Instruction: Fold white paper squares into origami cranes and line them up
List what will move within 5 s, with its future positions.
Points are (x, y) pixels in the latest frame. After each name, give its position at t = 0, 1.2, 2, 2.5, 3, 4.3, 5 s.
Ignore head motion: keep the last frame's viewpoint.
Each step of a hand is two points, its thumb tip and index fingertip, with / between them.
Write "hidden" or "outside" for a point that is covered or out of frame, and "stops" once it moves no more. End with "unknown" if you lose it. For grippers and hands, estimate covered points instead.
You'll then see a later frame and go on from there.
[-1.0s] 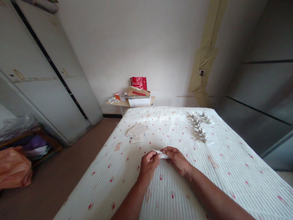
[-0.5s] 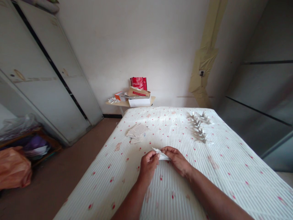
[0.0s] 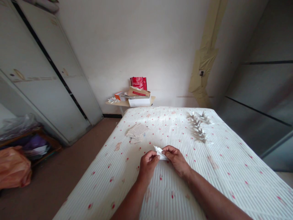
partly folded white origami paper: (160, 153) (158, 154) (154, 154) (155, 155) (158, 158) stops
left hand: (159, 156)/(158, 160) (156, 154)/(155, 156) (151, 152)/(148, 152) (151, 151)/(150, 145) (156, 153)/(157, 148) (159, 159)/(160, 149) (160, 160)/(157, 147)
right hand: (163, 152)/(163, 154) (159, 160)/(158, 157) (163, 159)/(162, 150) (160, 160)/(158, 153) (161, 155)/(160, 154) (159, 156)/(160, 159) (161, 158)/(160, 160)

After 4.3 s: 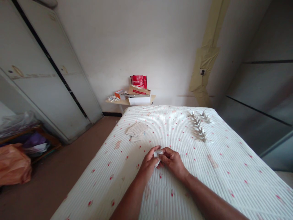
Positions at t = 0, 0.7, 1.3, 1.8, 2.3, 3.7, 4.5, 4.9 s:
left hand: (159, 158)/(160, 147) (160, 158)/(157, 146) (162, 158)/(163, 152) (161, 158)/(163, 151) (161, 157)/(163, 150) (158, 153)/(160, 151) stops
right hand: (159, 154)/(160, 158) (161, 156)/(160, 158) (161, 154)/(162, 157) (160, 155)/(158, 155) (161, 153)/(159, 154) (163, 154)/(163, 155) (166, 154)/(161, 149) (164, 154)/(161, 151)

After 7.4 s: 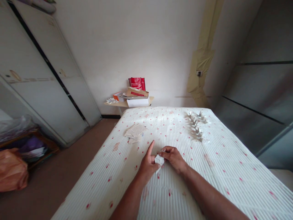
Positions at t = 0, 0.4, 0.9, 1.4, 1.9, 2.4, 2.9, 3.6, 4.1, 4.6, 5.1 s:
left hand: (162, 165)/(152, 143) (160, 168)/(160, 150) (150, 166)/(159, 160) (156, 168)/(162, 160) (157, 167)/(161, 162) (154, 168)/(161, 162) (156, 166)/(160, 164) (155, 163)/(156, 170) (154, 163)/(157, 165) stops
right hand: (159, 154)/(162, 155) (162, 154)/(164, 156) (165, 155)/(165, 157) (164, 155)/(160, 154) (164, 162)/(160, 160) (166, 160)/(160, 157) (162, 162)/(161, 163) (162, 162)/(164, 165) (164, 158)/(163, 162) stops

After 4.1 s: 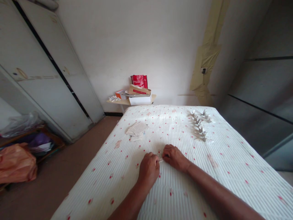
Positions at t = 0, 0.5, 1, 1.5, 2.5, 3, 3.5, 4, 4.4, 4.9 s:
left hand: (155, 161)/(158, 164) (155, 161)/(158, 163) (156, 160)/(158, 162) (155, 160)/(158, 161) (155, 161)/(160, 160) (152, 165)/(160, 163) (155, 169)/(159, 166) (155, 165)/(158, 161) (154, 169)/(157, 162) (157, 169)/(158, 161)
right hand: (165, 157)/(165, 160) (164, 159)/(163, 161) (164, 158)/(163, 160) (166, 157)/(163, 157) (166, 157)/(160, 159) (167, 159)/(160, 159) (169, 160)/(157, 157) (167, 162)/(158, 156) (162, 162)/(160, 164) (167, 162)/(157, 159)

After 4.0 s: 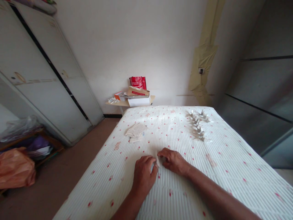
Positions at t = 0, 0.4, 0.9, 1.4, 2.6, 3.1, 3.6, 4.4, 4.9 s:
left hand: (155, 165)/(157, 161) (153, 170)/(157, 163) (156, 170)/(158, 161) (149, 167)/(157, 161) (152, 164)/(156, 165) (152, 164)/(157, 163) (150, 168)/(157, 165) (150, 169)/(156, 169) (152, 166)/(155, 169)
right hand: (167, 163)/(157, 157) (161, 163)/(159, 164) (166, 163)/(156, 159) (162, 160)/(156, 161) (158, 163)/(158, 166) (159, 158)/(158, 161) (160, 159)/(158, 160) (162, 160)/(161, 158) (160, 161)/(157, 162)

